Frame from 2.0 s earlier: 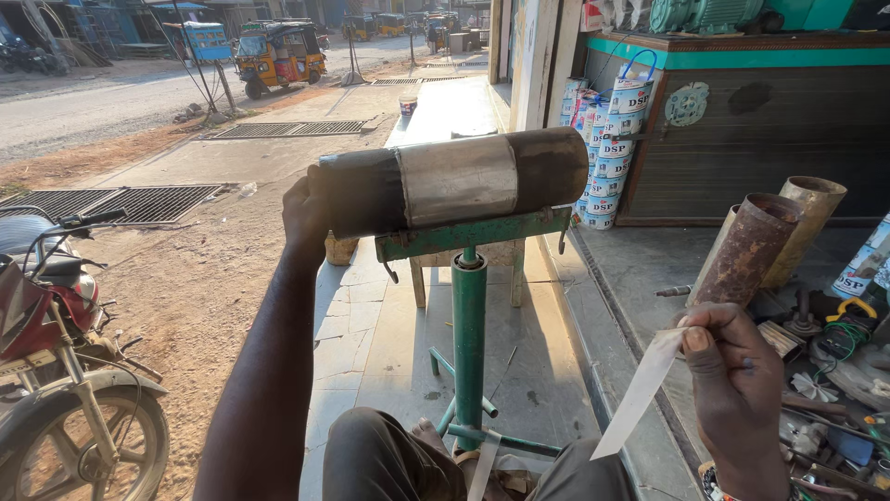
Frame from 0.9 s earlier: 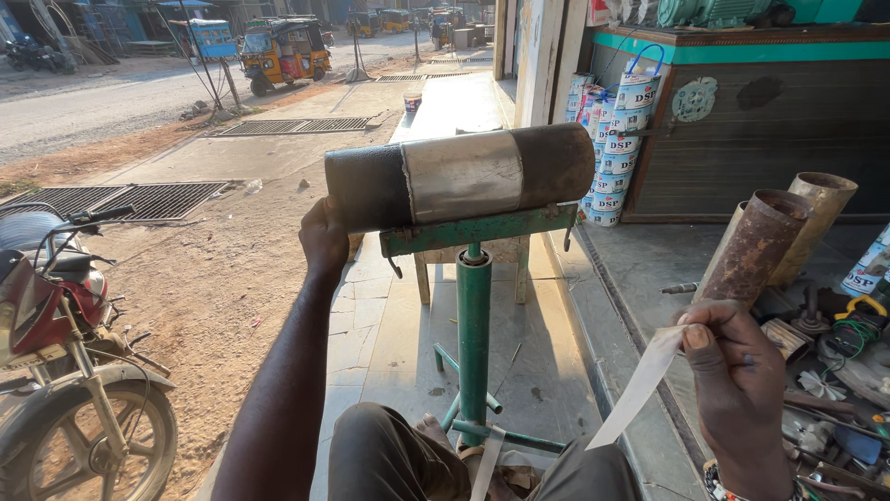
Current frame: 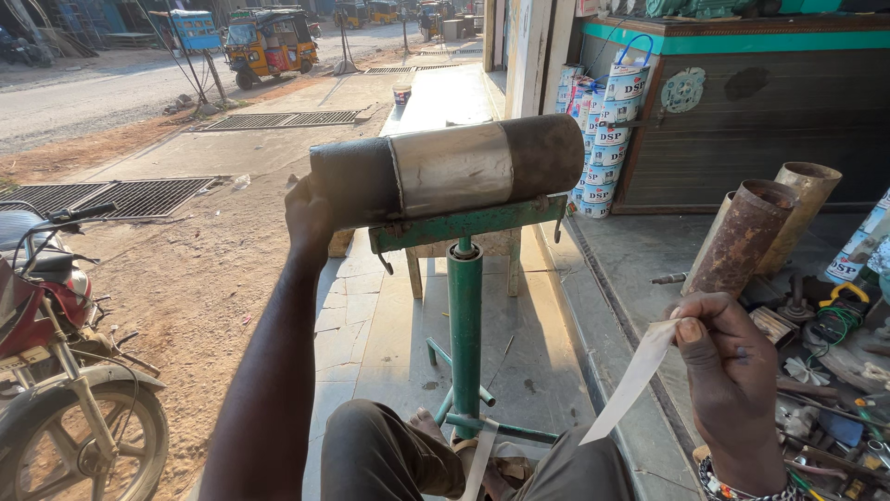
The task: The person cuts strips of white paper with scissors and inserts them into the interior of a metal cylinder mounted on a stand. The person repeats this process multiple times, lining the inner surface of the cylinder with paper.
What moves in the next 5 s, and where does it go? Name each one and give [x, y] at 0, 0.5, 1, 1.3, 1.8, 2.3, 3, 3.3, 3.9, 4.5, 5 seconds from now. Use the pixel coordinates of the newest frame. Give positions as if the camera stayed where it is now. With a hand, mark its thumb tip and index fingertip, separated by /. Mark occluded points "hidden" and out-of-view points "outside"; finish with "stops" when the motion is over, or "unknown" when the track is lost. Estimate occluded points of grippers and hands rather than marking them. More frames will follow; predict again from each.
metal cylinder with silver band: [448, 170] [449, 175] [450, 173] [452, 174] [449, 175] [455, 184] [475, 183] stops
green swivel stand cradle: [467, 224] [467, 224] [467, 224] [467, 224] [467, 224] [467, 240] [467, 258] [461, 261] stops
short white paper strip: [630, 383] [631, 385] [631, 384] [636, 387] [628, 382] [618, 368] [547, 380] [543, 362] [543, 361] [582, 426] [503, 369]
left hand: [318, 185]/[336, 194] [330, 221]/[341, 236] [322, 199]/[341, 212] [307, 174]/[323, 187] [329, 226]/[341, 237] [455, 208]/[438, 170] [505, 296]/[482, 237] [512, 382]/[515, 368] [489, 399]/[490, 385] [536, 404]/[547, 367] [500, 349]/[503, 330]
right hand: [685, 327]/[680, 319] [684, 326]/[676, 320] [686, 324]/[679, 315] [693, 325]/[684, 316] [681, 326]/[673, 320] [647, 329]/[642, 323] [563, 347]/[568, 332] [614, 357]/[620, 345] [615, 337]/[610, 315] [559, 373]/[553, 361] [528, 470]/[531, 464]

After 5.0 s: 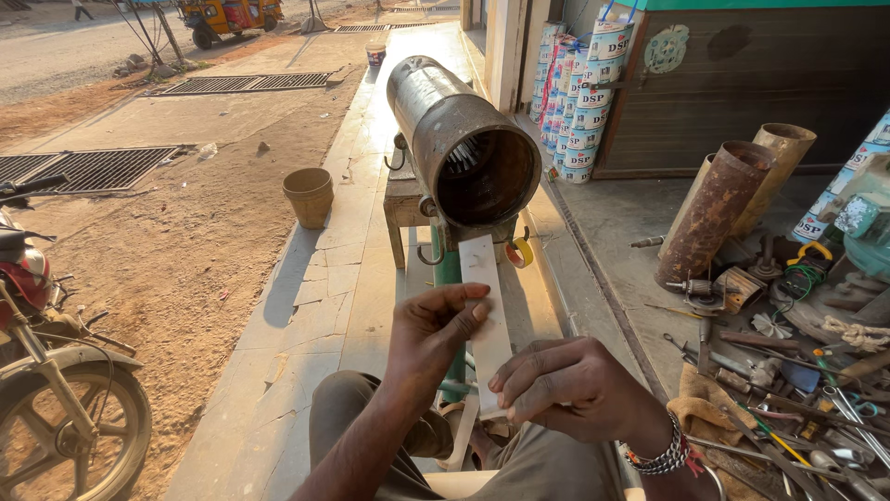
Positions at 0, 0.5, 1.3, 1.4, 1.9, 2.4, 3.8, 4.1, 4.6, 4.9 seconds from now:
short white paper strip: [488, 327] [506, 384] [486, 413] [502, 365] [481, 409] [480, 373] [484, 405] [485, 428] [468, 418] [443, 420]
left hand: [484, 307]/[487, 288] [496, 343]/[497, 326] [490, 352]/[488, 349] [493, 355]/[493, 352] [474, 340]/[474, 339] [475, 337]/[482, 322] [466, 364]/[463, 340] [477, 369]/[482, 355] [466, 377]/[459, 372] [427, 377]/[417, 369]
right hand: [516, 425]/[519, 419] [513, 344]/[512, 330] [509, 355]/[503, 340] [509, 360]/[505, 349] [533, 347]/[530, 343] [512, 348]/[529, 322] [505, 360]/[502, 351] [503, 368]/[503, 355] [483, 361]/[486, 357] [461, 361]/[473, 361]

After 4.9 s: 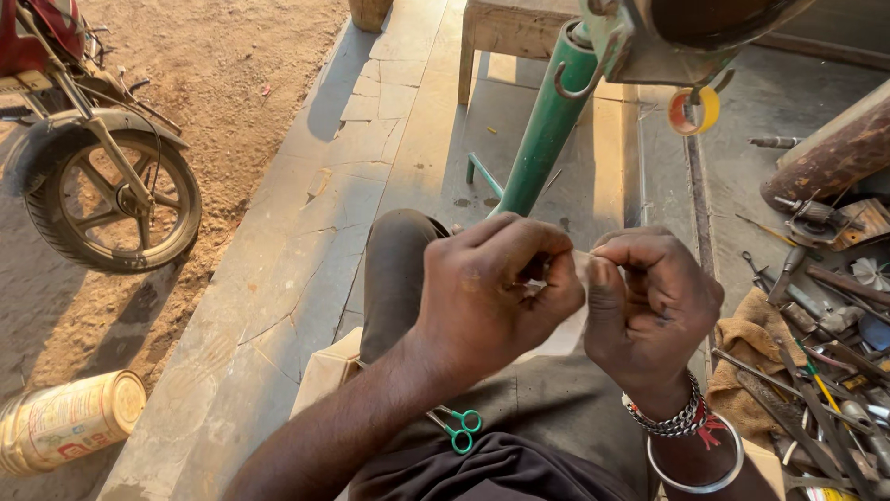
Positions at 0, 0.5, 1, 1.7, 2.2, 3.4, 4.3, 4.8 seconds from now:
short white paper strip: [567, 317] [434, 245] [408, 188] [222, 182] [271, 346] [443, 309] [31, 323] [36, 352]
long white paper strip: hidden hidden [484, 263] [378, 201] [408, 398] [576, 331] [428, 376] [396, 359]
left hand: [561, 262]/[551, 250] [434, 214]/[426, 214] [399, 180]/[418, 200] [89, 95]/[98, 92] [241, 294]/[271, 285] [412, 305]/[406, 188] [25, 377]/[14, 368] [17, 382]/[16, 368]
right hand: [609, 254]/[618, 256] [511, 204]/[498, 214] [496, 238]/[497, 239] [627, 262]/[612, 253] [430, 331]/[404, 295] [453, 313]/[445, 302] [611, 334]/[600, 327] [555, 384]/[545, 380]

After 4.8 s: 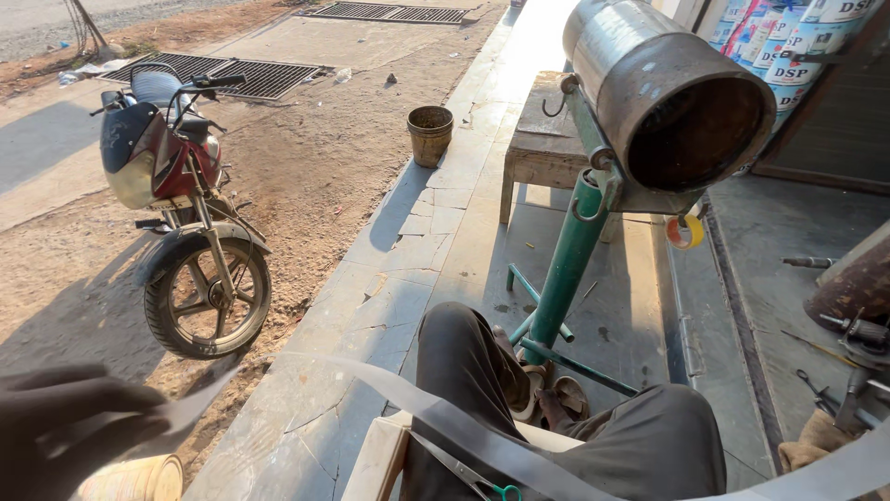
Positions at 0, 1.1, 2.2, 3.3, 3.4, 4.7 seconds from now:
short white paper strip: [195, 404] [426, 380] [504, 376] [499, 381] [492, 376] [471, 375]
long white paper strip: [466, 429] [479, 430] [516, 424] [509, 429] stops
left hand: [181, 426]/[178, 416] [404, 319]/[401, 302] [493, 324]/[525, 321] [484, 321]/[512, 331] [473, 312]/[498, 321] [401, 304]/[424, 290]
right hand: [614, 467]/[604, 463] [567, 479]/[547, 477] [516, 390]/[526, 364] [512, 397]/[516, 382] [512, 399]/[510, 386] [521, 403]/[520, 392]

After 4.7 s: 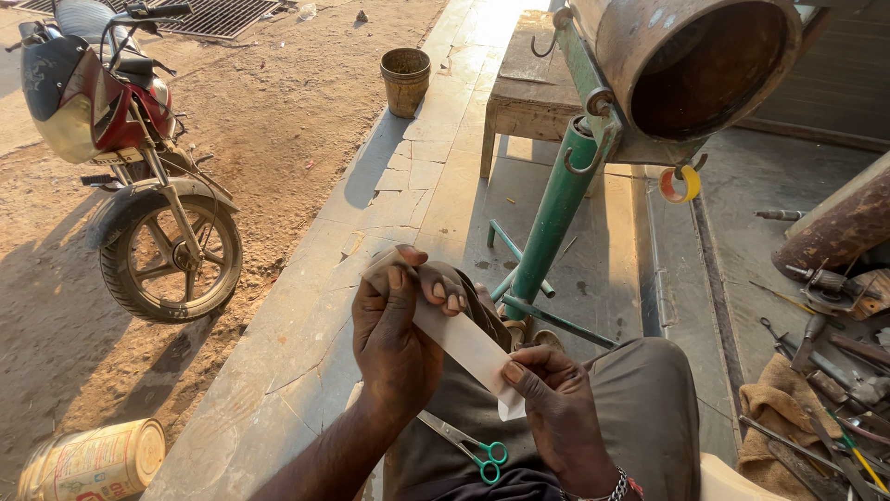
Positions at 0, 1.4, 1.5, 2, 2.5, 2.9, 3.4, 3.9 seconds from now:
short white paper strip: [466, 344] [299, 416] [314, 419] [348, 394] [397, 386] [403, 394] stops
long white paper strip: [506, 397] [481, 406] [490, 384] [436, 358] [435, 351] [435, 362] stops
green-handled scissors: [464, 441] [464, 441] [464, 441] [443, 435] [430, 427] [416, 425] stops
left hand: [392, 270]/[417, 255] [280, 419]/[250, 457] [300, 424]/[271, 461] [323, 406]/[316, 440] [385, 388]/[378, 424] [395, 393]/[386, 430] stops
right hand: [515, 370]/[514, 358] [689, 444]/[693, 410] [573, 464]/[569, 440] [505, 477]/[494, 456] [507, 500]/[487, 474] [489, 500]/[474, 476] stops

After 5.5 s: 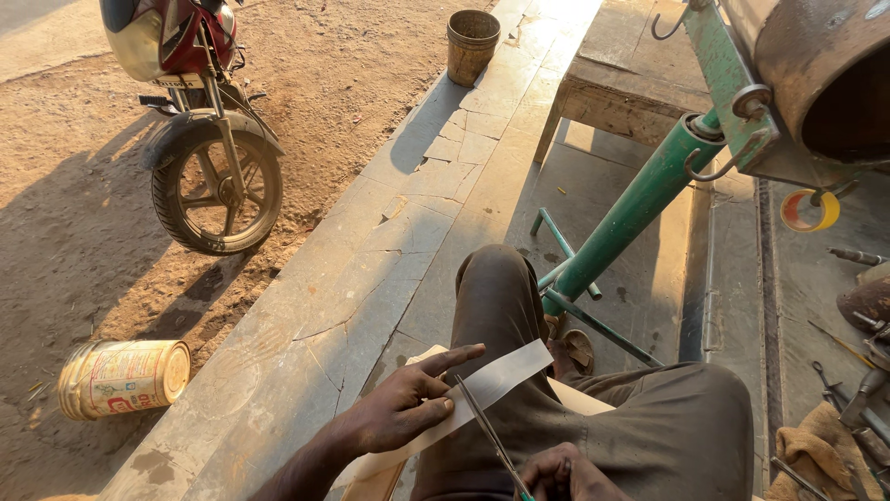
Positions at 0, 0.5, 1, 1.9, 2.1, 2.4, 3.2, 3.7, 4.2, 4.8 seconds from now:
metal cylinder with silver band: [818, 75] [818, 75] [818, 75] [818, 75] [818, 75] [818, 75] [818, 75] [873, 22] [852, 15] [855, 14]
short white paper strip: [452, 404] [473, 405] [495, 365] [564, 320] [594, 307] [714, 320] [741, 354] [836, 88] [823, 81] [832, 84]
long white paper strip: [487, 383] [432, 434] [444, 446] [561, 400] [608, 419] [700, 402] [680, 388] [651, 321] [638, 303] [641, 300]
small white paper piece: hidden [523, 387] [538, 389] [673, 392] [726, 397] [765, 399] [828, 388] hidden hidden hidden
green-handled scissors: [495, 441] [502, 446] outside hidden hidden hidden hidden hidden hidden hidden
left hand: [444, 405]/[438, 429] [457, 404]/[448, 427] [496, 391]/[491, 396] [587, 353]/[553, 312] [621, 335]/[642, 302] [761, 344]/[759, 335] [726, 361]/[801, 367] [841, 126]/outside [814, 117]/[875, 15] [834, 115]/outside
right hand: outside/[539, 469] [540, 493]/[534, 487] [566, 493]/[560, 482] [717, 351]/[706, 339] [746, 348]/[723, 337] [783, 357]/[760, 343] [798, 400]/[802, 340] [819, 78]/[850, 74] [786, 81]/[823, 44] [783, 82]/[819, 44]

